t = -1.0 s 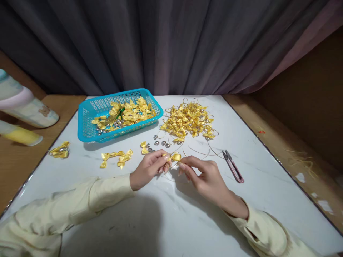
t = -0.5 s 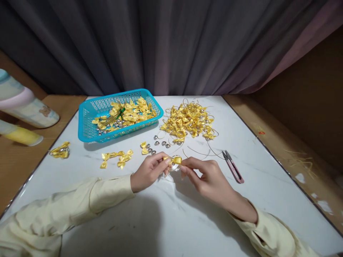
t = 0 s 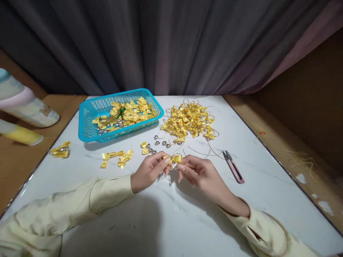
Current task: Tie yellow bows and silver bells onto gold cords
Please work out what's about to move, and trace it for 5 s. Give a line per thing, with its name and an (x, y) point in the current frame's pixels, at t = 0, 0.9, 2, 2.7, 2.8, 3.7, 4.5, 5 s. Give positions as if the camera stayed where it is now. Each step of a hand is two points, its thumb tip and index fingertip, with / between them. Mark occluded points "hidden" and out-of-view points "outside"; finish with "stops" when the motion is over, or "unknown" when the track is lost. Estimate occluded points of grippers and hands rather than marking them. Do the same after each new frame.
yellow satin bow with silver bell: (174, 159) (175, 161) (171, 155) (171, 158) (172, 158) (172, 159) (169, 154) (170, 155)
thin gold cord: (173, 172) (172, 173) (171, 171) (169, 170) (169, 171) (178, 180) (166, 171) (166, 170)
left hand: (171, 158)/(170, 167) (173, 159)/(170, 168) (167, 159)/(166, 164) (168, 162)/(167, 168) (167, 160)/(167, 166) (167, 159)/(167, 166) (164, 155)/(165, 161) (164, 154)/(165, 161)
right hand: (177, 165)/(178, 174) (174, 163)/(179, 172) (171, 163)/(174, 171) (170, 171)/(177, 183) (173, 174)/(177, 185) (175, 167)/(173, 157) (178, 181)/(173, 181) (179, 170)/(174, 160)

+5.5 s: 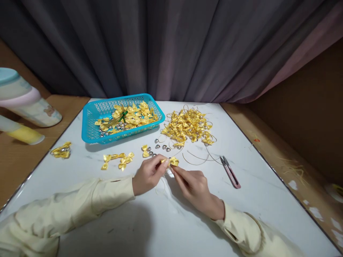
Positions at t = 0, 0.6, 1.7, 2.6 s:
right hand: (176, 173)/(170, 169) (177, 172)/(170, 169) (175, 172)/(170, 172) (177, 174)/(173, 179)

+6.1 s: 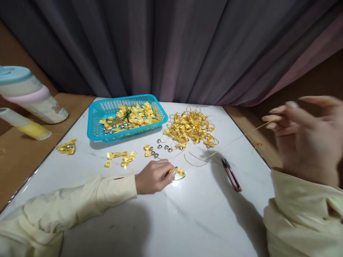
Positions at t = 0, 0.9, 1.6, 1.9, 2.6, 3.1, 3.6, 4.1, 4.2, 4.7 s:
yellow satin bow with silver bell: (178, 171) (179, 170) (178, 171) (178, 169) (178, 168) (178, 167) (177, 166) (173, 157) (172, 155) (170, 155)
thin gold cord: (230, 142) (191, 155) (179, 178) (179, 177) (179, 178) (179, 177) (179, 176) (186, 166) (188, 166) (223, 162)
left hand: (174, 172)/(173, 177) (175, 172)/(174, 177) (175, 172)/(175, 177) (174, 167)/(174, 176) (177, 171)/(175, 175) (176, 167)/(173, 175) (176, 170)/(174, 174) (171, 158)/(167, 166) (170, 156)/(166, 164) (170, 155)/(164, 164)
right hand: (270, 110)/(283, 98) (204, 137)/(201, 130) (179, 173)/(177, 170) (181, 173)/(178, 168) (182, 171)/(181, 171) (180, 172)/(181, 168) (181, 170)/(181, 168) (210, 159)/(207, 154) (218, 160)/(215, 154) (272, 144)/(274, 135)

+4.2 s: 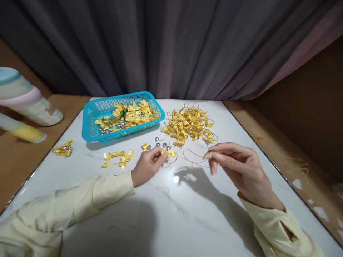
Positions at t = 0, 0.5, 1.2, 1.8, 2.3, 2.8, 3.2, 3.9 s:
yellow satin bow with silver bell: (169, 153) (168, 153) (168, 155) (169, 155) (174, 165) stops
thin gold cord: (185, 164) (221, 159) (219, 152) (207, 152) (175, 175) stops
left hand: (167, 154)/(163, 162) (167, 153)/(162, 162) (168, 155)/(163, 163) (168, 156)/(163, 165) (173, 165)/(170, 174) (174, 166)/(170, 175) (172, 165)/(170, 176) (173, 163)/(171, 174)
right hand: (216, 156)/(212, 151) (272, 137)/(273, 128) (269, 131)/(271, 125) (250, 135)/(249, 132) (184, 161)/(181, 161) (176, 169)/(177, 169) (177, 168)/(177, 169) (177, 167)/(178, 168)

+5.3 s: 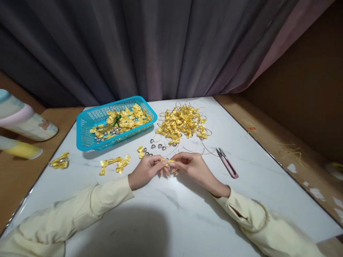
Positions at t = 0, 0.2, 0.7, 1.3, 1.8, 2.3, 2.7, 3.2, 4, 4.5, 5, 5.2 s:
thin gold cord: (169, 172) (170, 172) (171, 171) (173, 170) (173, 172) (172, 172) (173, 167) (173, 169) (191, 168) (195, 155) (194, 155) (187, 159)
right hand: (169, 163)/(170, 164) (169, 162)/(170, 164) (169, 161)/(169, 164) (171, 160)/(169, 164) (171, 162)/(171, 162) (174, 165)/(170, 166) (178, 165)/(171, 166) (180, 165)/(170, 167) (208, 135)/(205, 134) (224, 127)/(221, 129) (218, 130)/(217, 133) (202, 139)/(201, 140)

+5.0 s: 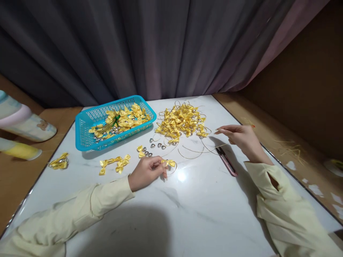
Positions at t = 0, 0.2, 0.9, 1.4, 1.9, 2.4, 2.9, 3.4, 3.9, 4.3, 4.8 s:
thin gold cord: (194, 154) (187, 158) (173, 174) (173, 172) (173, 172) (174, 171) (180, 161) (176, 172) (174, 176) stops
left hand: (168, 163)/(167, 171) (169, 165)/(168, 173) (169, 165)/(171, 175) (169, 164)/(171, 173) (170, 163)/(170, 174) (171, 165)/(170, 173) (169, 165)/(170, 172) (169, 168)/(173, 174) (171, 172)/(174, 178) (170, 167)/(173, 178) (169, 166)/(169, 175)
right hand: (218, 128)/(217, 132) (202, 138)/(201, 139) (174, 166)/(172, 168) (178, 166)/(171, 168) (180, 167)/(171, 168) (175, 165)/(171, 165) (205, 140)/(195, 139) (181, 160)/(178, 160) (173, 170)/(175, 166) stops

